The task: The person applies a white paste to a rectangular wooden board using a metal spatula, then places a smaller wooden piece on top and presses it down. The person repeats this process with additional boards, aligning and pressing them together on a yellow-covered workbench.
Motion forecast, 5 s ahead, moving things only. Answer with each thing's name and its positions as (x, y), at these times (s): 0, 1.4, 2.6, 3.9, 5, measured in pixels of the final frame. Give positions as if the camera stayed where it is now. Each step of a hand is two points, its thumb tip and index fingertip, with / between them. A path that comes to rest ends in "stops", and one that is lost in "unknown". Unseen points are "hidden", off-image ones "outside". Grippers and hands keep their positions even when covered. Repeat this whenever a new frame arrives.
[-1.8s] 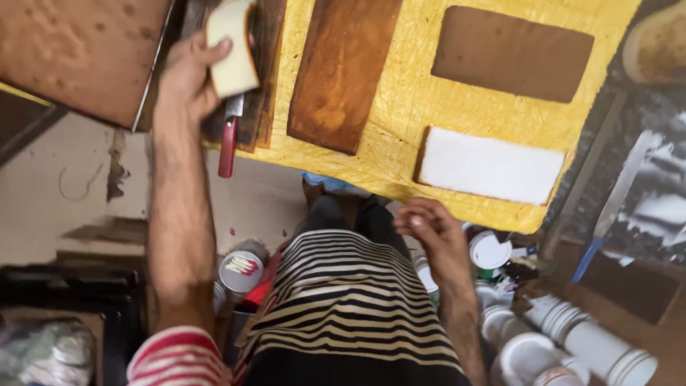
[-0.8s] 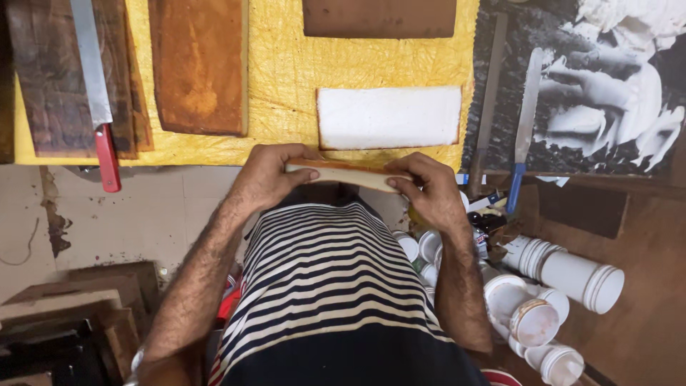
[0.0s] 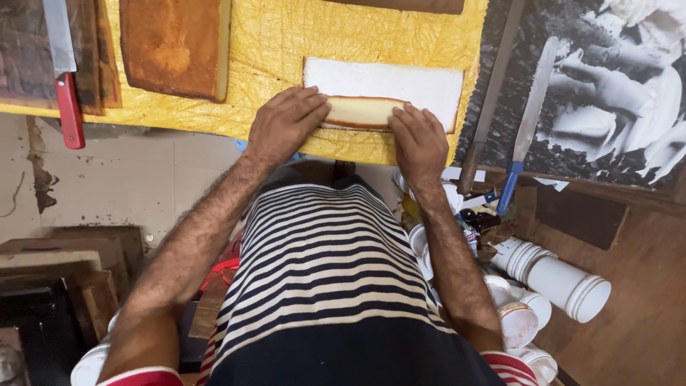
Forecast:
pale sponge cake slice: (361, 113) (250, 42) (265, 53) (267, 70) (244, 85)
long knife with dark wooden handle: (491, 96) (491, 96) (313, 88) (274, 92) (264, 55)
left hand: (316, 119)/(325, 105) (226, 41)/(212, 6) (267, 56)/(265, 13) (277, 65)/(271, 18) (267, 107)/(282, 89)
right hand: (396, 124)/(392, 117) (289, 114)/(284, 99) (302, 173)/(312, 165) (262, 165)/(277, 162) (263, 164)/(311, 120)

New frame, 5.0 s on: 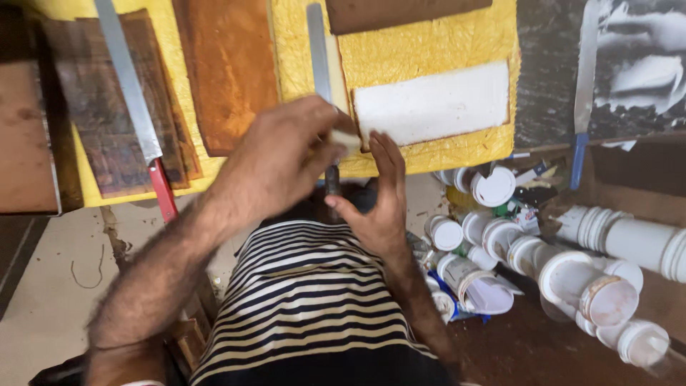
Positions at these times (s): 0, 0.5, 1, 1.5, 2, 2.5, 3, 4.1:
pale sponge cake slice: (343, 139) (395, 135) (396, 126) (409, 126) (439, 114) stops
narrow sponge cake strip: (337, 73) (337, 73) (337, 73) (337, 73) (337, 73) (289, 40) (346, 79) (481, 113)
long knife with dark wooden handle: (323, 99) (323, 99) (323, 99) (323, 99) (308, 98) (257, 78) (299, 112) (299, 112)
left hand: (334, 146)/(345, 126) (354, 123)/(346, 109) (346, 130)/(330, 123) (381, 160)/(389, 131) (319, 169)/(310, 139) (289, 153)/(272, 132) (358, 155)/(337, 108) (444, 138)/(433, 131)
right hand: (328, 196)/(367, 146) (421, 143)/(417, 133) (418, 118)/(428, 105) (401, 159)/(410, 127) (403, 148)/(411, 120) (302, 66)/(318, 38) (356, 120)/(353, 96) (477, 122)/(487, 112)

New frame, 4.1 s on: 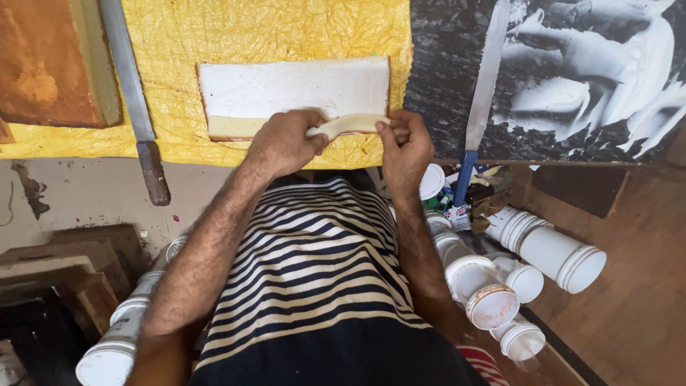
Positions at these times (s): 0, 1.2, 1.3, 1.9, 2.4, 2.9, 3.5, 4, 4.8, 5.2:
narrow sponge cake strip: (345, 124) (318, 131) (292, 133) (224, 148) (179, 100) (155, 122) stops
blue-handled metal spatula: (481, 102) (481, 102) (481, 102) (481, 102) (495, 109) (558, 149) (436, 160) (392, 160) (349, 139) (376, 161)
left hand: (329, 141)/(324, 129) (328, 133)/(326, 135) (306, 136)/(310, 136) (233, 138)/(240, 130) (193, 117)/(172, 92) (280, 169)/(281, 132) (327, 166)/(342, 130) (265, 163)/(249, 124) (253, 157)/(204, 124) (231, 153)/(198, 127)
right hand: (380, 124)/(393, 114) (356, 145)/(342, 121) (359, 148)/(342, 120) (364, 150)/(348, 115) (469, 156)/(493, 134) (519, 182)/(544, 163) (465, 192)/(459, 168) (431, 195)/(427, 171) (433, 152)/(401, 138) (454, 183)/(427, 162)

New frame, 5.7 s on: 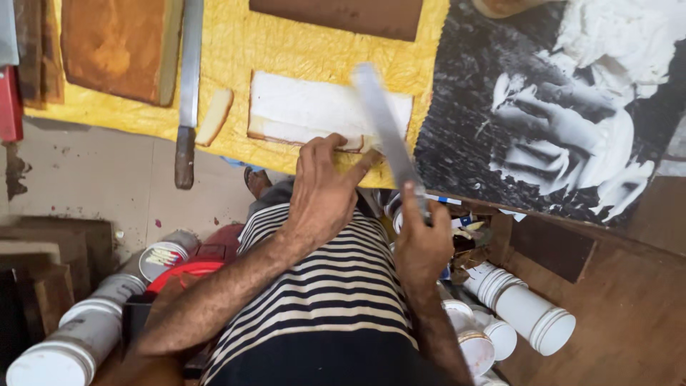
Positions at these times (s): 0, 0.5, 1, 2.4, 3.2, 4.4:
cream-coated cake layer with golden crust: (329, 109) (329, 109) (329, 109) hidden hidden (317, 84)
thin dark brown cake layer: (338, 14) outside (332, 24) (330, 127) (339, 79) (356, 61)
blue-handled metal spatula: (393, 145) (474, 137) stops
left hand: (344, 185)/(368, 151) outside (251, 8)/outside (316, 168)/(315, 114) (341, 187)/(319, 161) (316, 28)/(320, 9)
right hand: (422, 217)/(423, 191) (424, 82)/(444, 63) (400, 34)/(402, 21) (359, 170)/(365, 127) (370, 78)/(375, 48) (330, 69)/(356, 30)

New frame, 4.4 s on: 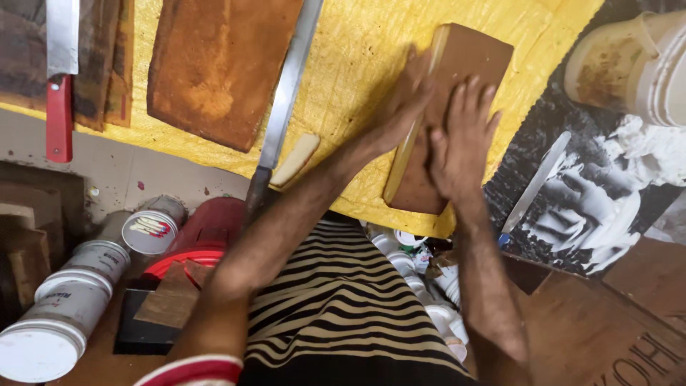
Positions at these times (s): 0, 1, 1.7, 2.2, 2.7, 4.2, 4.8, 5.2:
narrow sponge cake strip: (295, 161) (295, 161) (295, 161) (295, 161) (295, 161) (300, 134) (304, 135) (434, 166)
cream-coated cake layer with golden crust: (409, 134) hidden hidden (439, 124) (431, 108) (445, 111) stops
thin dark brown cake layer: (452, 118) (440, 108) (430, 102) hidden hidden hidden hidden hidden
thick golden-brown cake slab: (223, 64) (223, 64) (223, 64) (223, 64) (223, 64) outside (264, 22) (287, 46)
long knife with dark wooden handle: (284, 102) (308, 106) (379, 34) (374, 43) (374, 43) hidden hidden hidden
left hand: (427, 83)/(420, 49) (305, 186)/(283, 177) (373, 123)/(360, 98) (335, 113)/(329, 89) (410, 141)/(381, 86) (267, 4)/outside (254, 16)/outside (273, 35)/outside
right hand: (428, 124)/(456, 84) (449, 139)/(467, 122) (435, 100)/(441, 81) (455, 140)/(461, 116) (429, 147)/(452, 120) (299, 146)/(321, 138) (306, 126)/(346, 108) (430, 147)/(444, 137)

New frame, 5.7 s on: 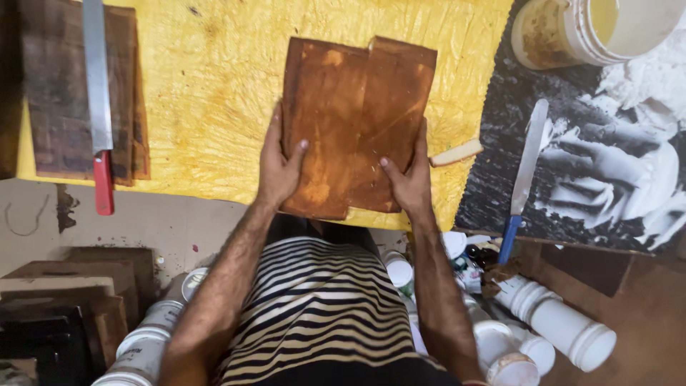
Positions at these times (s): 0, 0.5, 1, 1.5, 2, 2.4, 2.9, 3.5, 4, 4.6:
cream-coated cake layer with golden crust: (391, 124) (403, 139) (388, 131) (400, 122) (391, 120) (383, 119) (388, 122) (392, 121) (395, 120) (394, 113)
thick golden-brown cake slab: (324, 129) (324, 127) (319, 119) (328, 118) (323, 113) (313, 113) (318, 112) (321, 113) (327, 111) (324, 107)
left hand: (303, 143)/(273, 101) (324, 221)/(321, 155) (352, 104)/(344, 54) (365, 96)/(366, 56) (356, 166)/(347, 118) (334, 224)/(333, 151) (354, 151)/(335, 105) (319, 93)/(291, 74) (348, 117)/(333, 64) (364, 98)/(360, 61)
right hand: (387, 159)/(424, 120) (413, 147)/(431, 112) (410, 151)/(428, 130) (365, 111)/(393, 72) (356, 202)/(366, 149) (365, 197)/(362, 162) (396, 134)/(414, 118) (394, 114)/(411, 104) (390, 116)/(421, 88) (368, 107)/(385, 68)

